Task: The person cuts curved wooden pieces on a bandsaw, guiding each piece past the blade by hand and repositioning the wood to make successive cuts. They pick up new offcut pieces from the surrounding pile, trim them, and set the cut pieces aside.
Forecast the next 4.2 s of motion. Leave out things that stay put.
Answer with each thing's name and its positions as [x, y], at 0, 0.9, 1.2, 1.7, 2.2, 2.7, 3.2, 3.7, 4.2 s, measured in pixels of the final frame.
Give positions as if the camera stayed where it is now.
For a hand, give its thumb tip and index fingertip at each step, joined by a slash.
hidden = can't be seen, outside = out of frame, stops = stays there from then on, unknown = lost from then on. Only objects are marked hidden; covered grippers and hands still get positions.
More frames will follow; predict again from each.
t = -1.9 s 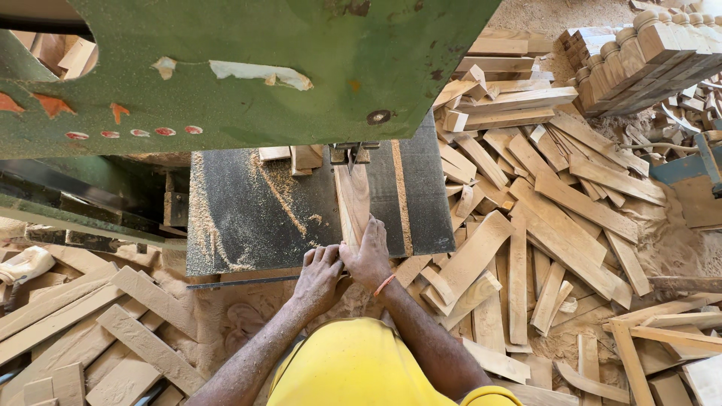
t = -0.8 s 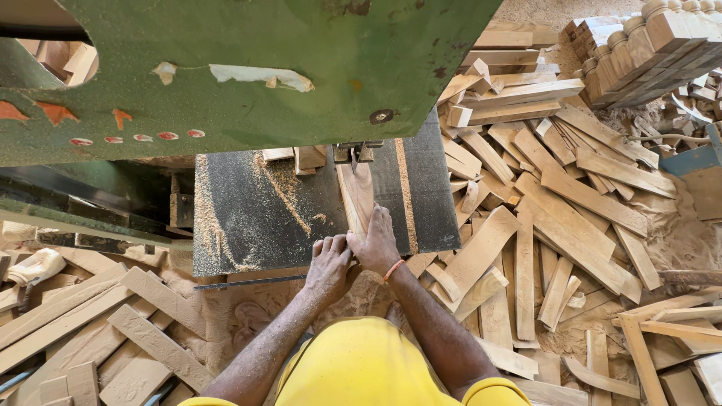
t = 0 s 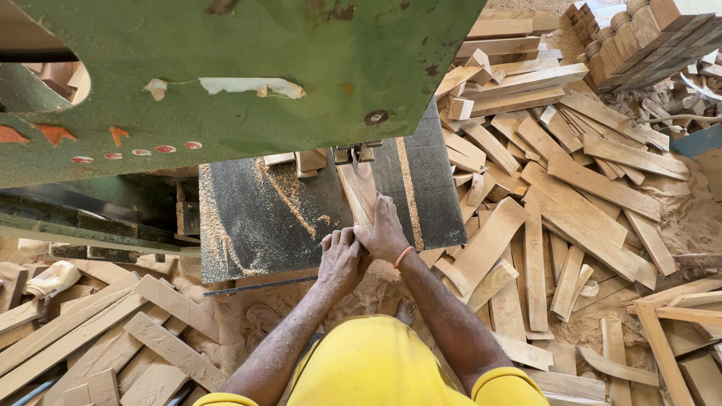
left hand: [372, 256]/[360, 237] [371, 247]/[362, 232] [371, 243]/[361, 226] [373, 237]/[361, 221] [371, 239]/[361, 216] [379, 248]/[362, 213] [372, 233]/[360, 207] [372, 228]/[361, 203] [321, 166]/[318, 163]
right hand: [358, 227]/[377, 195] [357, 219]/[377, 185] [357, 217]/[378, 182] [356, 211]/[377, 177] [361, 215]/[379, 207] [361, 213]/[380, 202] [360, 206]/[378, 196] [360, 201]/[375, 198] [360, 197]/[375, 191]

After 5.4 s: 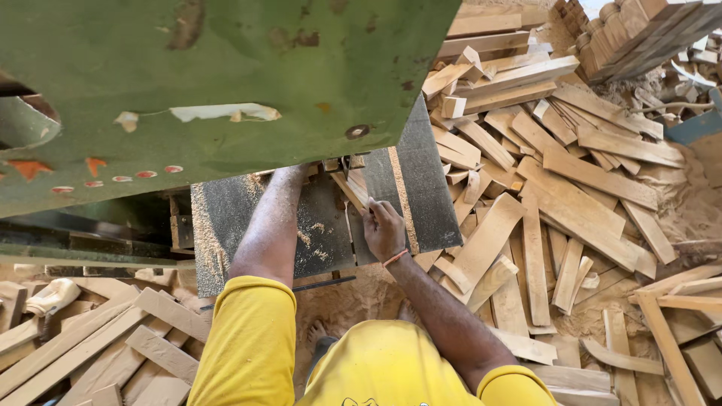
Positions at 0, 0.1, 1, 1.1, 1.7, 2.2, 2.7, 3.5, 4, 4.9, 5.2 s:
long curved wooden piece: [354, 186] [354, 187] [352, 183] [354, 179] [397, 186] [370, 234] [389, 173] [408, 164] [443, 173] [438, 152] [440, 149]
left hand: [322, 117]/[317, 123] [321, 115]/[316, 121] [319, 100]/[314, 106] [317, 99]/[312, 105] [346, 284]/[348, 283] [388, 317]/[365, 273] [375, 274]/[377, 249] [358, 256]/[348, 249] [334, 207]/[328, 203] [336, 182]/[325, 177] [335, 183]/[324, 177]
right hand: [362, 210]/[368, 200] [361, 209]/[367, 200] [359, 202]/[364, 196] [363, 196]/[367, 194] [429, 224]/[431, 223] [374, 326]/[379, 322] [410, 255]/[409, 246] [392, 225]/[393, 188] [386, 208]/[394, 184] [383, 186]/[393, 164] [384, 185]/[392, 163]

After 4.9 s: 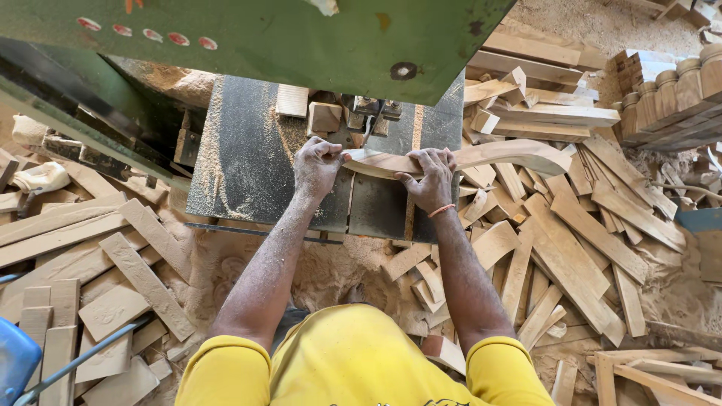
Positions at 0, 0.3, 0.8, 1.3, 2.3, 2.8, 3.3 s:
long curved wooden piece: [457, 159] [459, 156] [456, 153] [458, 150] [457, 159] [470, 161] [441, 218]
small wooden end offcut: hidden hidden hidden hidden [351, 147] [331, 131] [312, 130]
left hand: [350, 157]/[341, 148] [348, 157]/[340, 149] [347, 157]/[338, 151] [345, 155]/[335, 148] [350, 144]/[339, 138] [321, 111]/[314, 112] [316, 286]/[311, 265]
right hand: [393, 174]/[409, 157] [394, 175]/[409, 156] [392, 174]/[408, 154] [389, 173]/[406, 152] [392, 169]/[408, 152] [400, 160]/[412, 144] [368, 245]/[382, 223]

